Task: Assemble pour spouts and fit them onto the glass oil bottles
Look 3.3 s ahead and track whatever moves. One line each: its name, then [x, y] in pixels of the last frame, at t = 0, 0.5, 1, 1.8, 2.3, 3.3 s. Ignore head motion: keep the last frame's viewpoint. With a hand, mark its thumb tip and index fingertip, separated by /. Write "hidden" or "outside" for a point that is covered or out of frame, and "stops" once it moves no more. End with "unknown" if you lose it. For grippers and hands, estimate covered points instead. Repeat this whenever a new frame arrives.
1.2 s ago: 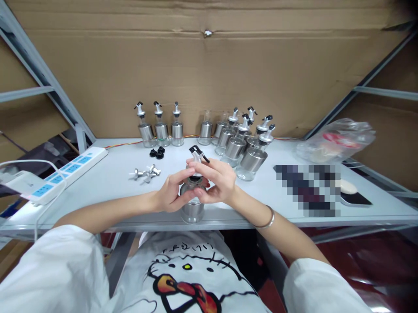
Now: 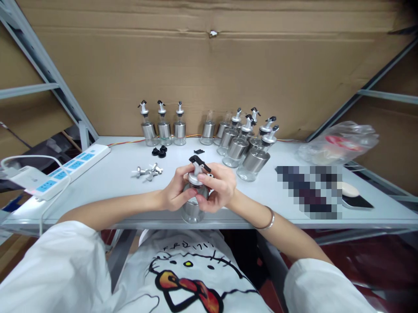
glass oil bottle with steel sleeve: [192, 205] [194, 201] [192, 192] [192, 194] [195, 183] [195, 130]
assembled pour spout with black lever: [197, 173] [198, 169] [194, 151] [190, 153] [195, 139] [195, 110]
left hand: [194, 193]/[196, 168] [196, 191]/[196, 167] [193, 172]/[194, 150] [202, 184]/[194, 157] [208, 174]/[197, 141] [203, 128]/[192, 107]
right hand: [198, 196]/[194, 179] [199, 187]/[204, 168] [193, 169]/[199, 154] [192, 162]/[202, 159] [211, 145]/[208, 143] [218, 139]/[215, 137]

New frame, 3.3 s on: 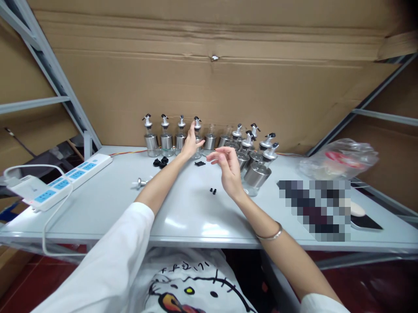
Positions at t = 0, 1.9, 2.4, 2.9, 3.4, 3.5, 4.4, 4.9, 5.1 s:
silver pour spout body: hidden [157, 179] [169, 175] [183, 182] [186, 187] [187, 183] [188, 193] stops
right hand: [220, 155]/[217, 152] [160, 183]/[162, 183] [175, 175]/[174, 175] [187, 178]/[183, 179] [188, 180]/[185, 184] [190, 180]/[186, 182] [190, 174]/[192, 184] [212, 183]/[210, 186] [212, 190]/[212, 191]

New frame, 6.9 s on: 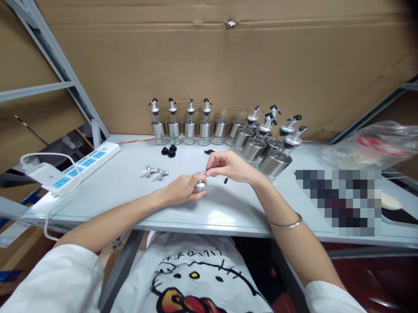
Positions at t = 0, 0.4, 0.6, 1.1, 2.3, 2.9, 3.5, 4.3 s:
right hand: [205, 175]/[211, 172] [200, 171]/[211, 175] [199, 170]/[212, 173] [200, 168]/[215, 178] [207, 170]/[214, 178] [206, 177]/[217, 183] [204, 175]/[213, 182] [197, 166]/[205, 180]

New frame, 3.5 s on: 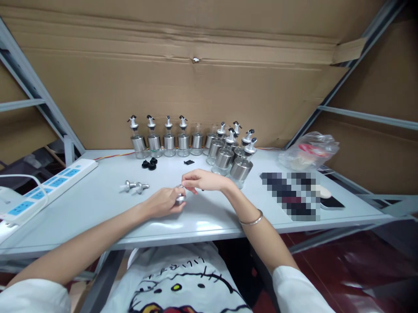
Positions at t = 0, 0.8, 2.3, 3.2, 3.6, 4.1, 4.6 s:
silver pour spout body: [180, 196] [176, 191] [176, 189] [185, 184] [185, 182] [189, 175] [192, 174]
black rubber stopper: [152, 167] [152, 167] [152, 167] [153, 167] [153, 166] [177, 177] [183, 185]
left hand: [181, 200]/[182, 196] [178, 199]/[179, 191] [182, 203]/[183, 194] [158, 163]/[154, 164] [156, 160]/[150, 164] [175, 170]/[168, 181] [180, 181]/[174, 193]
right hand: [180, 185]/[190, 191] [174, 177]/[183, 189] [172, 184]/[185, 191] [182, 179]/[190, 189] [181, 177]/[190, 188] [183, 166]/[194, 182] [186, 164]/[196, 179]

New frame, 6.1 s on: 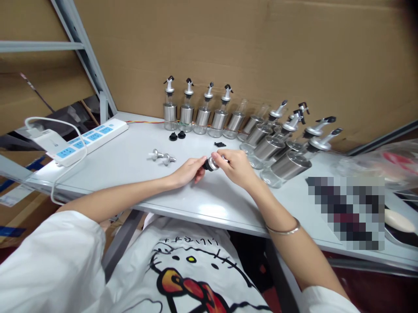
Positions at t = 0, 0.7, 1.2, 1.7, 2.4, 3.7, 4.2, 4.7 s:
black rubber stopper: [208, 164] [198, 160] [201, 166] [204, 166] [211, 160] [211, 169] stops
left hand: [207, 155]/[201, 173] [200, 151]/[195, 165] [207, 154]/[202, 174] [207, 156]/[204, 174] [207, 163]/[201, 171] [210, 173]/[215, 158] [208, 175]/[217, 164] [208, 176]/[215, 169]
right hand: [212, 152]/[220, 167] [204, 162]/[211, 168] [207, 171]/[216, 173] [205, 168]/[212, 177] [210, 160]/[206, 158] [214, 176]/[202, 171] [214, 176]/[197, 170] [213, 177]/[195, 170]

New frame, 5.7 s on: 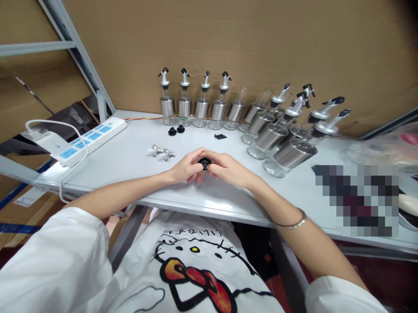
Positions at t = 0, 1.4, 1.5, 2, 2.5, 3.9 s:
silver pour spout body: [205, 159] [210, 145] [210, 149] [210, 158] [212, 164] [210, 159]
black rubber stopper: [204, 163] [209, 154] [209, 156] [208, 165] [210, 170] [211, 165]
black plastic spout lever: [221, 137] [221, 137] [221, 137] [221, 137] [222, 138] [217, 146]
left hand: [201, 171]/[208, 162] [209, 161]/[209, 149] [208, 164]/[209, 152] [206, 172]/[209, 161] [208, 175]/[215, 169] [212, 172]/[215, 164]
right hand: [210, 168]/[196, 165] [213, 160]/[214, 140] [223, 152]/[222, 136] [227, 148]/[223, 139] [227, 148]/[216, 145] [221, 149]/[219, 150]

